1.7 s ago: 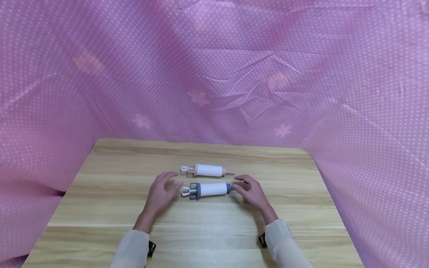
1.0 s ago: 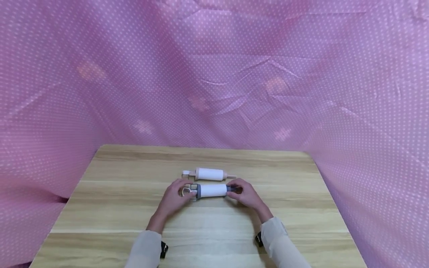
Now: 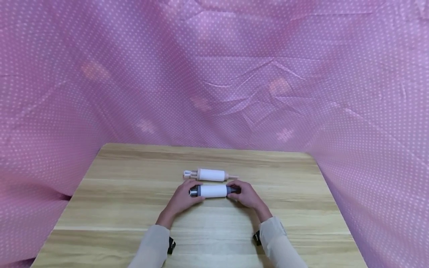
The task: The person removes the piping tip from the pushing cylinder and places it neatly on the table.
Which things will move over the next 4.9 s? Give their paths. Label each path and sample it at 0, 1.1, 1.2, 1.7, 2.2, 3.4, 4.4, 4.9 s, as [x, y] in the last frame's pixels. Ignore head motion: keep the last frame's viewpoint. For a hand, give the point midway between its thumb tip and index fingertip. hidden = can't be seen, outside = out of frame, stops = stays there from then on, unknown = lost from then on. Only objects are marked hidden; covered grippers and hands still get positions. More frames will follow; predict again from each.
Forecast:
white piping cylinder with gray handle: [210, 191] [209, 189] [209, 189] [208, 186] [208, 183] [205, 178] [205, 184] [204, 183]
gray screw collar: [229, 191] [229, 188] [229, 188] [229, 185] [230, 182] [228, 178] [228, 183] [227, 182]
gray piping tip: [235, 191] [237, 187] [236, 187] [237, 185] [237, 182] [236, 178] [237, 182] [234, 181]
left hand: [201, 190] [199, 186] [199, 186] [195, 181] [195, 178] [192, 175] [192, 180] [190, 178]
right hand: [223, 190] [225, 187] [225, 187] [225, 184] [224, 179] [225, 175] [224, 179] [223, 181]

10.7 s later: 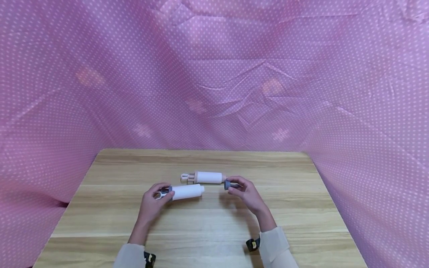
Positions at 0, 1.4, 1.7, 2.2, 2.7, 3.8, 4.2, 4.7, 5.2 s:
white piping cylinder with gray handle: [182, 193] [176, 196] [176, 196] [172, 196] stops
gray screw collar: [227, 185] [227, 186] [227, 186] [225, 183] [222, 182] [210, 187] stops
gray piping tip: [235, 185] [235, 186] [235, 186] [233, 183] [230, 185] [218, 189] stops
left hand: [169, 187] [165, 189] [165, 189] [165, 183] [180, 180] [201, 184] [205, 185] [208, 187] [209, 188]
right hand: [224, 184] [224, 184] [224, 184] [222, 181] [219, 181] [207, 186] [208, 186] [209, 187] [211, 188]

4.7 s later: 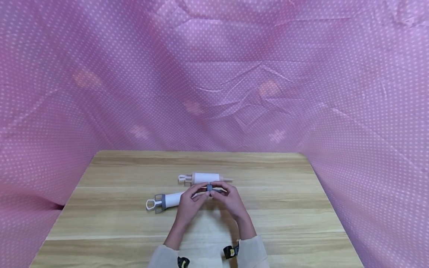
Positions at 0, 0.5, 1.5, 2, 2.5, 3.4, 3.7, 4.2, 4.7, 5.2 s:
gray piping tip: [217, 191] [218, 191] [214, 191] [214, 191] [214, 191] [216, 192] [216, 193] [217, 192] [217, 192] [207, 193]
right hand: [207, 188] [209, 189] [213, 190] [215, 190] [216, 189] [218, 191] [218, 191] [217, 191] [216, 190] [213, 190]

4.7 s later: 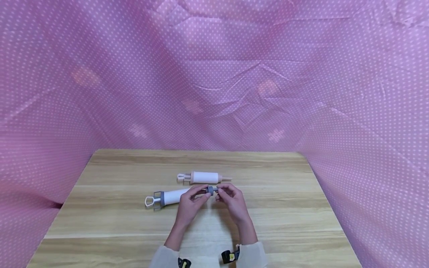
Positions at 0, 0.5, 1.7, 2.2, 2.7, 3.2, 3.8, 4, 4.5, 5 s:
gray screw collar: [210, 190] [211, 189] [212, 191] [212, 189] [214, 189] [219, 190] [229, 190] [233, 190] [238, 189] [240, 190]
gray piping tip: [216, 191] [206, 191] [206, 192] [206, 191] [207, 191] [210, 191] [214, 193] [217, 193] [223, 193] [223, 194]
left hand: [206, 190] [206, 189] [207, 191] [207, 190] [208, 189] [209, 189] [210, 191] [211, 191] [217, 191] [218, 190]
right hand: [215, 189] [212, 189] [210, 189] [210, 189] [212, 188] [217, 188] [227, 189] [232, 188] [236, 188] [237, 188]

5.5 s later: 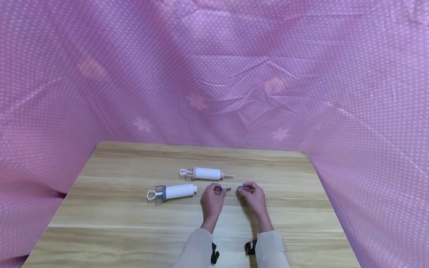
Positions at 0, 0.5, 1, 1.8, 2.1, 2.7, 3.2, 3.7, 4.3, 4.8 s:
left hand: [221, 188] [222, 189] [221, 190] [222, 188] [216, 183] [192, 163] [192, 165] [193, 168] [193, 165] [192, 164]
right hand: [238, 188] [237, 189] [236, 191] [238, 188] [239, 183] [227, 173] [221, 170] [217, 171] [220, 166] [221, 165]

